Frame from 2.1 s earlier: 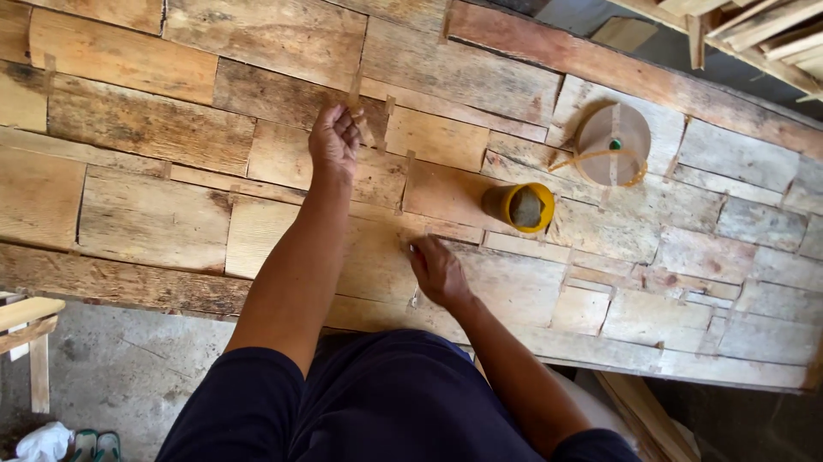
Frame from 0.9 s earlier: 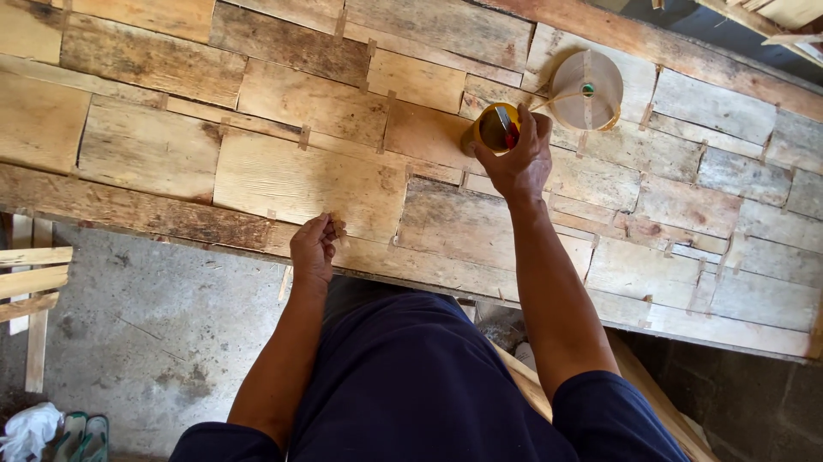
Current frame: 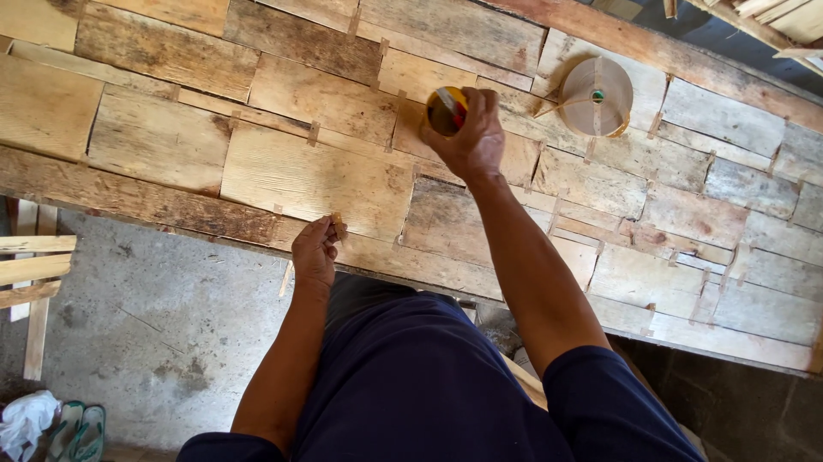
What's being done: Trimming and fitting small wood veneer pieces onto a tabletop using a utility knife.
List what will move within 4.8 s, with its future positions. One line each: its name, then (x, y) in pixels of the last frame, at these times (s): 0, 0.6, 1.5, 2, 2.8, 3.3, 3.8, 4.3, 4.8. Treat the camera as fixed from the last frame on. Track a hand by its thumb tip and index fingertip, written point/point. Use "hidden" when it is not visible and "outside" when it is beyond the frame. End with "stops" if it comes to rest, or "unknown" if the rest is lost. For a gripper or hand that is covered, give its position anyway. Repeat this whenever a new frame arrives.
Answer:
red utility knife: (457, 112) (460, 119) (508, 273) (518, 291) (413, 275) (245, 274) (231, 237) (273, 175) (278, 158)
strip of brown tape: (337, 226) (360, 218) (483, 266) (495, 288) (395, 261) (248, 260) (199, 243) (240, 168) (249, 144)
left hand: (325, 217)/(333, 216) (349, 212)/(356, 212) (479, 269)/(478, 270) (492, 293)/(490, 290) (400, 266)/(397, 260) (240, 220)/(264, 223) (215, 175)/(249, 184) (243, 132)/(231, 103) (274, 132)/(260, 94)
right hand: (422, 132)/(466, 91) (422, 143)/(478, 77) (491, 268)/(491, 253) (504, 290)/(500, 280) (406, 272)/(409, 267) (247, 279)/(236, 269) (233, 238)/(219, 226) (269, 179)/(262, 165) (273, 157)/(271, 147)

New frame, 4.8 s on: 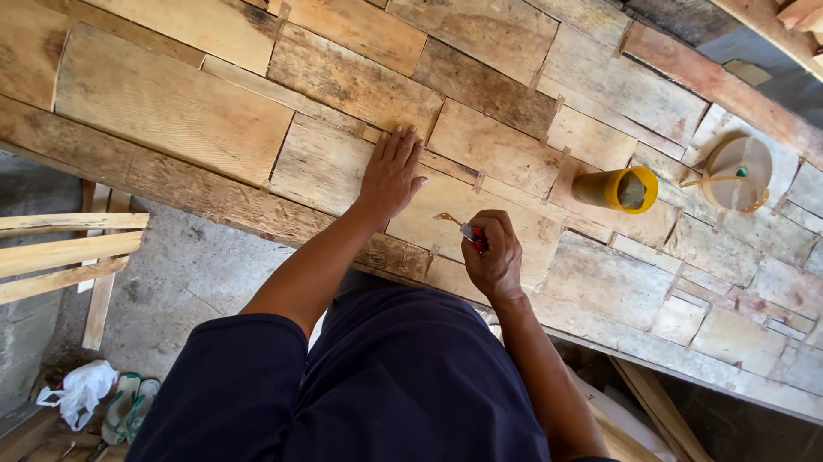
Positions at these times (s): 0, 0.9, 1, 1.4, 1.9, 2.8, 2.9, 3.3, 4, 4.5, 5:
red utility knife: (476, 237) (477, 222) (478, 219) (469, 180) (443, 143) (440, 143) (440, 143) (439, 144) (448, 131) (445, 135) (456, 132)
strip of brown tape: (446, 217) (442, 206) (442, 205) (435, 186) (431, 157) (430, 159) (431, 159) (432, 161) (432, 160) (430, 160) (429, 169)
left hand: (425, 179)/(419, 140) (414, 140)/(421, 130) (414, 135)/(425, 116) (425, 169)/(435, 175) (434, 155)/(428, 168) stops
right hand: (467, 233)/(473, 226) (460, 217)/(467, 212) (460, 213)/(467, 210) (452, 178)/(459, 178) (434, 147)/(441, 139) (436, 144)/(443, 136) (435, 144)/(442, 136) (437, 144)/(445, 141) (433, 147)/(456, 128) (430, 149)/(453, 129) (460, 134)/(467, 121)

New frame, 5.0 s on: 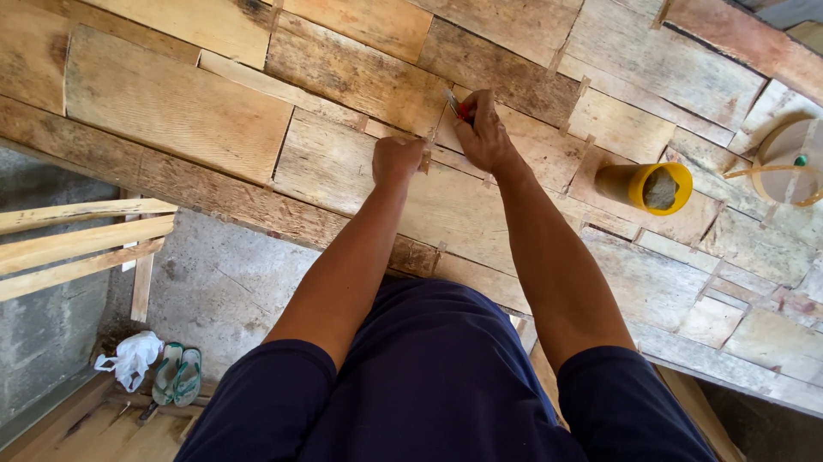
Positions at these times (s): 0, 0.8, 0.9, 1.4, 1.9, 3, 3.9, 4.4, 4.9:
red utility knife: (462, 110) (455, 152) (454, 152) (453, 152) (460, 192) (469, 205) stops
strip of brown tape: (426, 157) (424, 165) (423, 166) (423, 164) (407, 163) (441, 153) (447, 88) (447, 83) (449, 82)
left hand: (427, 139)/(424, 156) (428, 151)/(424, 156) (428, 152)/(424, 156) (427, 149)/(423, 152) (408, 144)/(410, 146) (441, 153)/(441, 151) (452, 84)/(442, 96) (450, 79)/(447, 93) (454, 73)/(446, 97)
right hand: (459, 119)/(467, 104) (458, 159)/(456, 148) (457, 157)/(455, 147) (450, 156)/(450, 149) (458, 201)/(459, 193) (447, 149)/(450, 145) (453, 74)/(454, 72) stops

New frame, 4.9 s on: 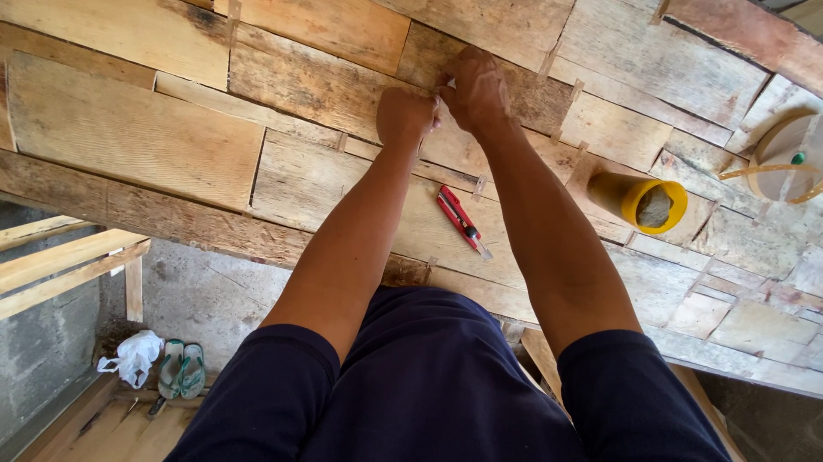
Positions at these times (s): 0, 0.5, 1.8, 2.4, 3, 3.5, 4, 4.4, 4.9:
red utility knife: (462, 221) (462, 221) (462, 221) (451, 216) (515, 197) (541, 149) (513, 162) (511, 161) (510, 140)
left hand: (442, 93)/(433, 120) (443, 90)/(435, 116) (434, 104)/(433, 110) (432, 101)/(436, 113) (433, 112)/(434, 120) stops
right hand: (441, 92)/(442, 86) (452, 86)/(460, 64) (465, 109)/(470, 91) (447, 238)/(466, 221) (497, 210)/(532, 178) (573, 159)/(577, 156) (522, 179)/(536, 175) (519, 180)/(532, 169) (518, 164)/(525, 145)

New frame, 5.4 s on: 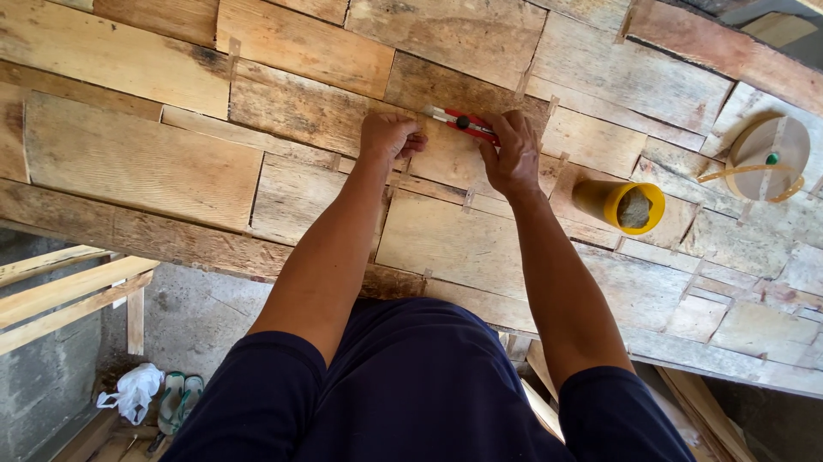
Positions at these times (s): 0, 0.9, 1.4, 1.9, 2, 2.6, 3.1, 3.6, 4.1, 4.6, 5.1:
red utility knife: (468, 124) (466, 124) (462, 124) (464, 127) (466, 133) (430, 248) (441, 261) stops
strip of brown tape: (420, 124) (420, 126) (420, 126) (421, 125) (420, 126) (383, 114) (339, 217) (302, 278) (299, 270) (309, 250) (359, 213)
left hand: (418, 123)/(419, 127) (421, 123)/(417, 128) (421, 122)/(418, 127) (419, 121)/(419, 126) (419, 120)/(417, 126) (370, 97)/(380, 106) (338, 213)/(337, 216) (302, 280)/(302, 279) (296, 271)/(296, 270) (293, 267)/(294, 246) (319, 243)/(338, 205)
right hand: (482, 141)/(484, 116) (478, 137)/(480, 114) (473, 139)/(474, 114) (474, 142)/(474, 118) (479, 147)/(480, 123) (445, 254)/(446, 238) (440, 235)/(449, 222) (416, 109)/(440, 122) (414, 131)/(444, 131) (416, 136)/(442, 128) (384, 219)/(379, 210)

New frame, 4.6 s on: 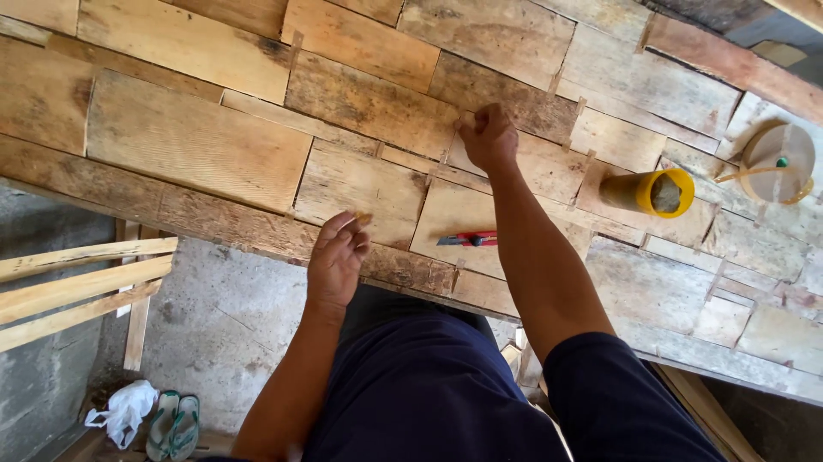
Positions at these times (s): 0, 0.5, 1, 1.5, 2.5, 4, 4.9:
strip of brown tape: (361, 219) (417, 178) (421, 189) (418, 182) (430, 148) (404, 17) (404, 14)
left hand: (346, 235)/(348, 215) (384, 200)/(400, 169) (393, 218)/(406, 180) (391, 215)/(399, 178) (391, 183)/(391, 149) (398, 67)/(389, 19) (397, 58)/(393, 19)
right hand: (456, 125)/(480, 118) (439, 185)/(431, 181) (433, 191)/(431, 200) (448, 188)/(437, 185) (445, 151)/(447, 155) (419, 5)/(414, 4) (410, 4)/(412, 1)

